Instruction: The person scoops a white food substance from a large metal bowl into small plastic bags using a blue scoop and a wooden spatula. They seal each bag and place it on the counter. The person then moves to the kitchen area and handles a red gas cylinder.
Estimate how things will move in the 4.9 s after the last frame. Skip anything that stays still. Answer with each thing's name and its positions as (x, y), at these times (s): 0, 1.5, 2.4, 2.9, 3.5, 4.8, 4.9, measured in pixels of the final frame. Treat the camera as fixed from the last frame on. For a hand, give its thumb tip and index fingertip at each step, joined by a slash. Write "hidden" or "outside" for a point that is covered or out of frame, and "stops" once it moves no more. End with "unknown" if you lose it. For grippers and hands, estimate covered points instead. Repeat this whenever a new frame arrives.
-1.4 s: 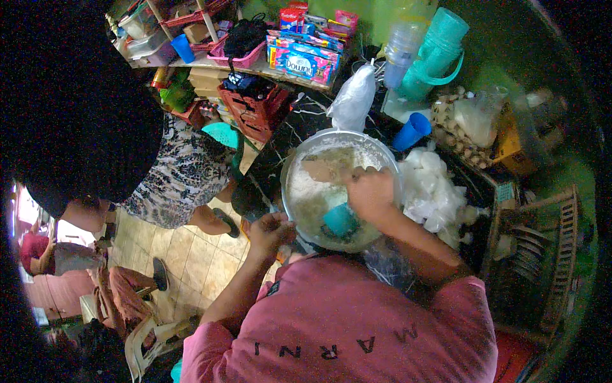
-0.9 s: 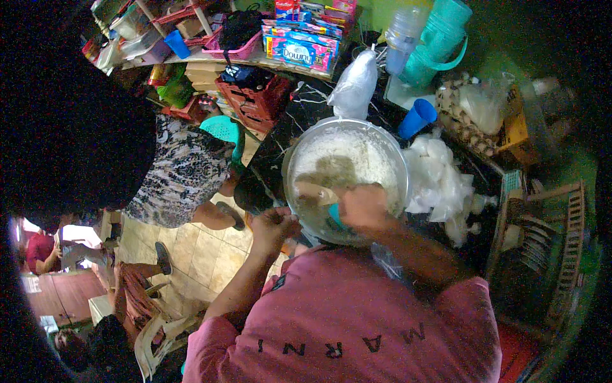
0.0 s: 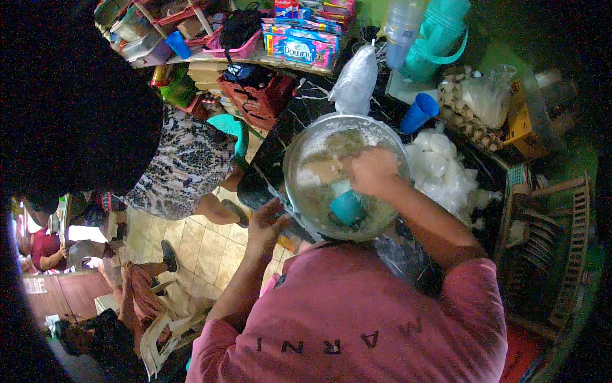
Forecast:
wooden spatula: (330, 169) (378, 184) (419, 150) (409, 140) (362, 130) (350, 134) (350, 133)
blue-green plastic scoop cup: (347, 208) (347, 208) (347, 208) (347, 199) (352, 184) (268, 171) (270, 171)
left hand: (289, 214)/(277, 200) (292, 211)/(267, 185) (322, 205)/(307, 191) (331, 209)/(313, 206) (336, 193)/(324, 195) (271, 197)/(261, 200) (272, 197)/(262, 200)
right hand: (357, 178)/(351, 170) (411, 177)/(399, 169) (444, 158)/(434, 145) (434, 150)/(428, 142) (377, 134)/(379, 133) (370, 138)/(369, 136) (371, 137)/(370, 135)

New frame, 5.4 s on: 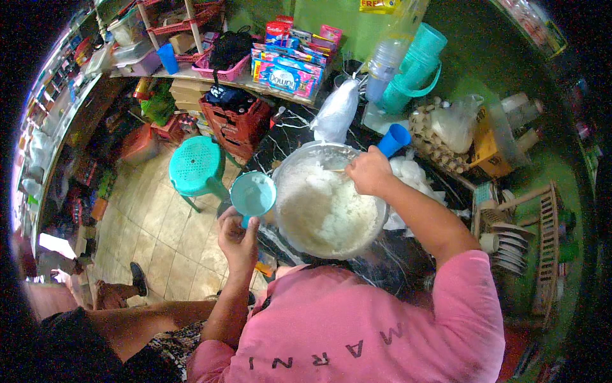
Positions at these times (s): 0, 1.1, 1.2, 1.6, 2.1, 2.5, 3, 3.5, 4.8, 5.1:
wooden spatula: (337, 170) (343, 169) (344, 169) (346, 190) (338, 183) (318, 173) (328, 216) (340, 221) (335, 186) (340, 188)
blue-green plastic scoop cup: (253, 194) (252, 191) (254, 191) (257, 189) (245, 191) (237, 191) (214, 191) (264, 185) (309, 187) (284, 174)
left hand: (254, 219)/(246, 224) (252, 215)/(246, 221) (253, 214)/(249, 220) (257, 214)/(253, 220) (245, 216)/(241, 223) (233, 215)/(230, 221) (214, 214)/(212, 219) (254, 208)/(243, 200) (294, 196)/(288, 194) (272, 190)/(267, 188)
right hand: (361, 181)/(359, 176) (360, 178)/(360, 177) (364, 181)/(363, 179) (366, 201)/(363, 194) (361, 194)/(356, 183) (349, 176)/(342, 168) (350, 218)/(344, 213) (351, 219)/(347, 214) (369, 216)/(359, 199) (375, 217)/(367, 196)

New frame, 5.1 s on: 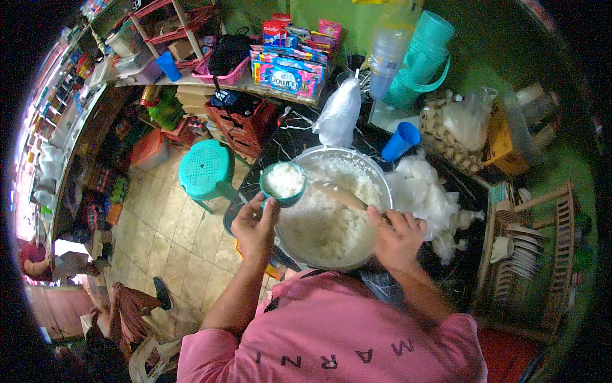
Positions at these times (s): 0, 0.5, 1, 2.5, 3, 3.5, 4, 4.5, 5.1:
wooden spatula: (342, 196) (327, 179) (331, 218) (353, 170) (312, 188) (327, 195) (352, 170) (304, 194) (322, 187)
blue-green plastic scoop cup: (284, 183) (262, 196) (261, 193) (280, 187) (285, 190) (291, 192) (275, 170) (290, 188) (253, 186)
left hand: (271, 201)/(267, 197) (248, 217)/(249, 217) (247, 214)/(250, 216) (267, 205)/(261, 200) (269, 204)/(269, 204) (273, 201)/(277, 205) (264, 191)/(263, 194) (280, 209)/(274, 208) (237, 211)/(240, 209)
right hand: (380, 226)/(370, 205) (351, 188)/(345, 173) (351, 227)/(347, 215) (376, 185)/(376, 166) (358, 218)/(341, 200) (370, 232)/(355, 214) (376, 211)/(372, 187) (339, 220)/(328, 205) (347, 190)/(346, 190)

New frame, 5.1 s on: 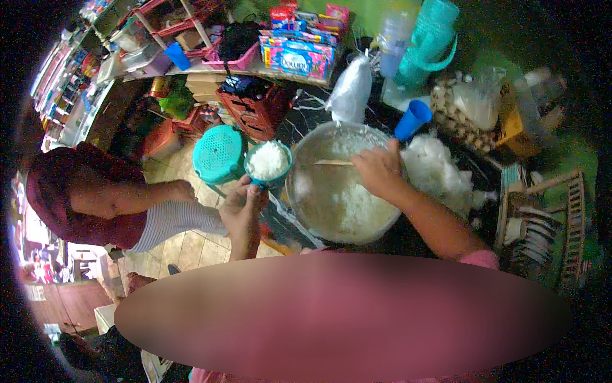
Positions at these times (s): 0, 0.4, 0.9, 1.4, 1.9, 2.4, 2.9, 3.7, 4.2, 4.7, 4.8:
wooden spatula: (337, 163) (323, 199) (344, 207) (321, 194) (348, 196) (304, 147) (326, 156) (324, 148) (359, 174) (358, 183) (358, 183)
blue-green plastic scoop cup: (268, 162) (272, 159) (268, 160) (266, 162) (281, 157) (282, 159) (278, 156) (300, 163) (342, 203) (328, 204) (330, 208)
left hand: (252, 186)/(255, 185) (256, 182)/(257, 180) (251, 182)/(255, 184) (251, 184)/(255, 186) (264, 177)/(263, 175) (266, 173)/(271, 176) (261, 176)/(265, 182) (282, 182)/(281, 179) (324, 193)/(329, 188) (333, 188)/(335, 181) (334, 187)/(333, 177)
right hand: (361, 166)/(360, 166) (347, 201)/(345, 196) (365, 198)/(362, 197) (349, 192)/(345, 189) (370, 183)/(361, 177) (353, 169)/(333, 149) (367, 188)/(353, 169) (364, 175)/(349, 162) (364, 155)/(358, 142) (351, 83)/(345, 79) (357, 71)/(353, 68)

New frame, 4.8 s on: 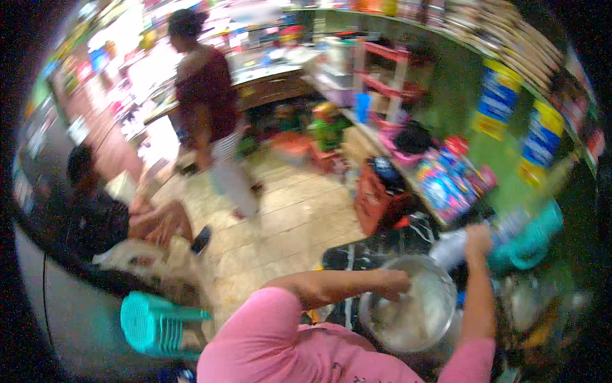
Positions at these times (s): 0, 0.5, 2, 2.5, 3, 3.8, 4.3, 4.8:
small clear plastic bag: hidden (480, 264) (402, 230) (412, 241) (426, 248) (426, 275) (419, 269) (431, 276)
left hand: (397, 300)/(401, 293) (423, 259)/(444, 234) (409, 277)/(401, 271) (402, 273)/(392, 269) (406, 261)/(408, 257) (415, 267)/(415, 262) (392, 255)/(401, 242) (393, 290)/(416, 284)
right hand: (471, 233)/(470, 229) (507, 226)/(509, 217) (411, 278)/(426, 252) (437, 271)/(440, 269) (447, 269)/(446, 269) (443, 290)/(444, 288) (438, 299)/(442, 271) (435, 297)/(452, 270)

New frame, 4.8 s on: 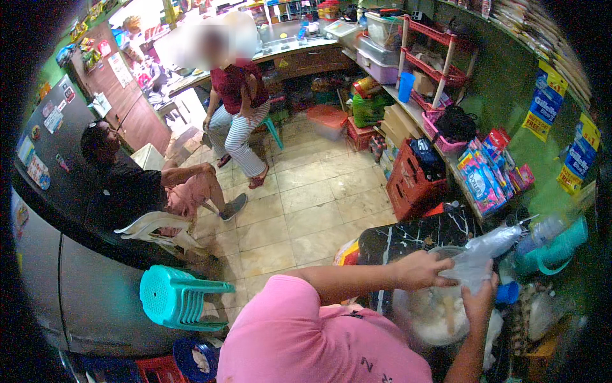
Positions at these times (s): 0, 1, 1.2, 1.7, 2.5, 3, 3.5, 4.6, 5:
blue-green plastic scoop cup: (423, 303) (423, 303) (423, 303) (423, 303) (423, 303) (423, 300) (439, 296) (461, 276) (449, 287)
small clear plastic bag: (469, 270) (455, 274) (448, 279) (437, 261) (437, 235) (432, 229) (433, 214) (447, 253) (436, 281)
left hand: (431, 280)/(454, 276) (428, 271)/(436, 264) (421, 272)/(431, 265) (410, 248)/(417, 243) (412, 225)/(422, 203) (414, 230)/(415, 197) (411, 218)/(414, 184) (442, 289)/(459, 253) (440, 281)/(458, 258)
right hand: (468, 291)/(488, 266) (464, 296)/(474, 265) (459, 302)/(460, 274) (452, 288)/(449, 267) (483, 257)/(478, 246) (429, 289)/(424, 281) (442, 301)/(446, 297) (451, 279)/(458, 277) (452, 281)/(454, 278)

